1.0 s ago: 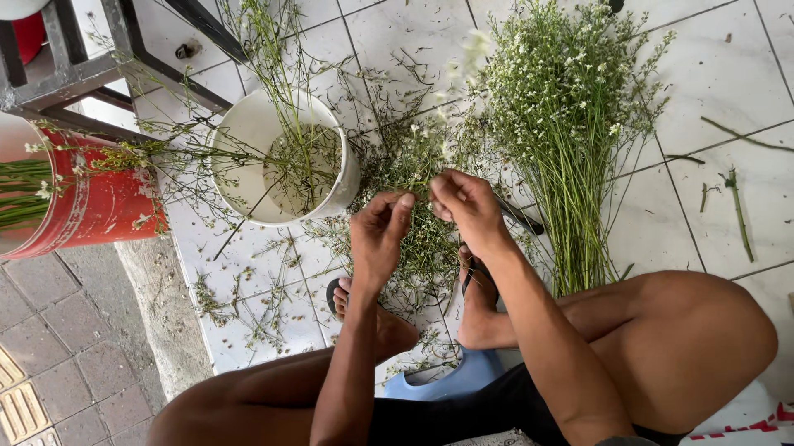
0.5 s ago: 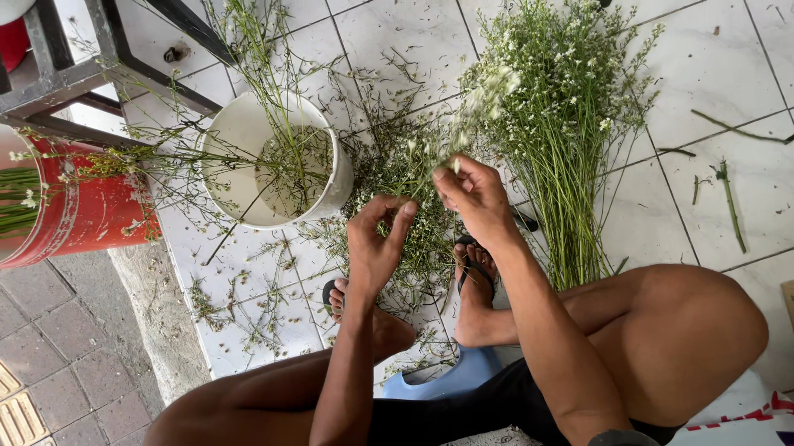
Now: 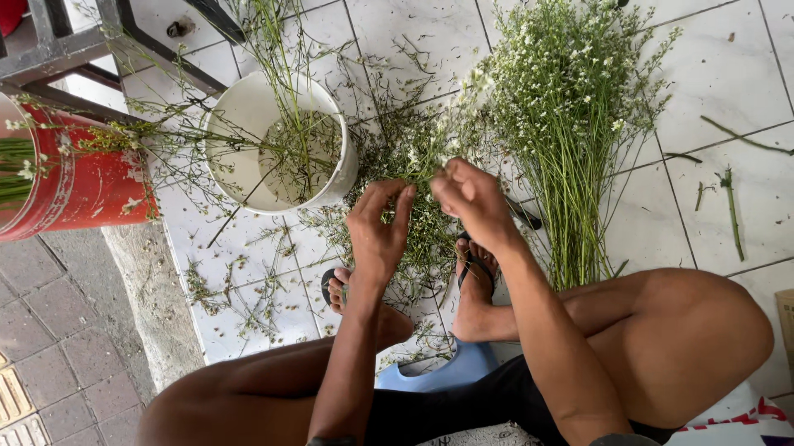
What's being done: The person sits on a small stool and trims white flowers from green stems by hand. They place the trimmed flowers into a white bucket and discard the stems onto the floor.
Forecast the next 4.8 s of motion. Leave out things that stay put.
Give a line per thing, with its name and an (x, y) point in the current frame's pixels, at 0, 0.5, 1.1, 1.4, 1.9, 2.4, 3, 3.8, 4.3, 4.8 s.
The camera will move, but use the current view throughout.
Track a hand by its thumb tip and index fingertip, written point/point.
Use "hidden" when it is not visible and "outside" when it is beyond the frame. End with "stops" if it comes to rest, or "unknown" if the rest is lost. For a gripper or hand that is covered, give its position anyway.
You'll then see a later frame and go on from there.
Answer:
white flower sprig: (447, 139) (444, 143) (431, 141) (448, 143) (448, 138) (442, 137) (448, 145) (464, 154) (473, 158) (480, 162)
left hand: (408, 188)/(411, 188) (409, 191)/(410, 184) (401, 187)/(403, 190) (417, 191)/(421, 195) (418, 192)/(416, 192) (409, 190)/(408, 192) (411, 190)/(409, 189) (423, 196)/(423, 194) stops
right hand: (438, 187)/(435, 190) (423, 190)/(419, 193) (420, 191)/(418, 188) (423, 182)/(422, 183) (440, 167)/(448, 160) (453, 164)/(453, 154) (464, 161)/(464, 157) (498, 139)/(496, 140) (505, 133)/(506, 134) (551, 123)/(553, 118)

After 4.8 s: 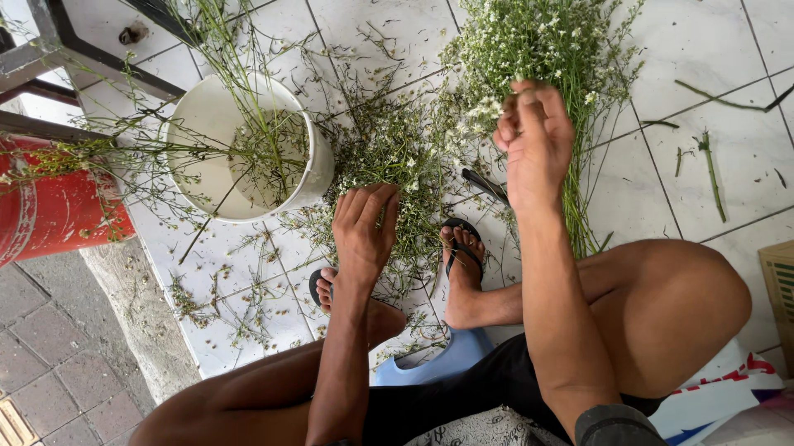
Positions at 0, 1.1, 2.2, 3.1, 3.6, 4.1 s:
white flower sprig: (449, 149) (351, 140) hidden hidden hidden hidden
long branching green stem: (239, 84) (239, 84) (245, 88) (117, 101) (118, 152) (118, 210)
left hand: (399, 194)/(398, 187) (352, 173)/(357, 175) (267, 112)/(244, 93) (72, 76)/(93, 57) (38, 122)/(41, 106) (18, 181)/(38, 165)
right hand: (518, 102)/(519, 97) (391, 217)/(383, 210) (552, 147)/(578, 139) (281, 161)/(283, 112) (294, 196)/(289, 178) (331, 198)/(323, 185)

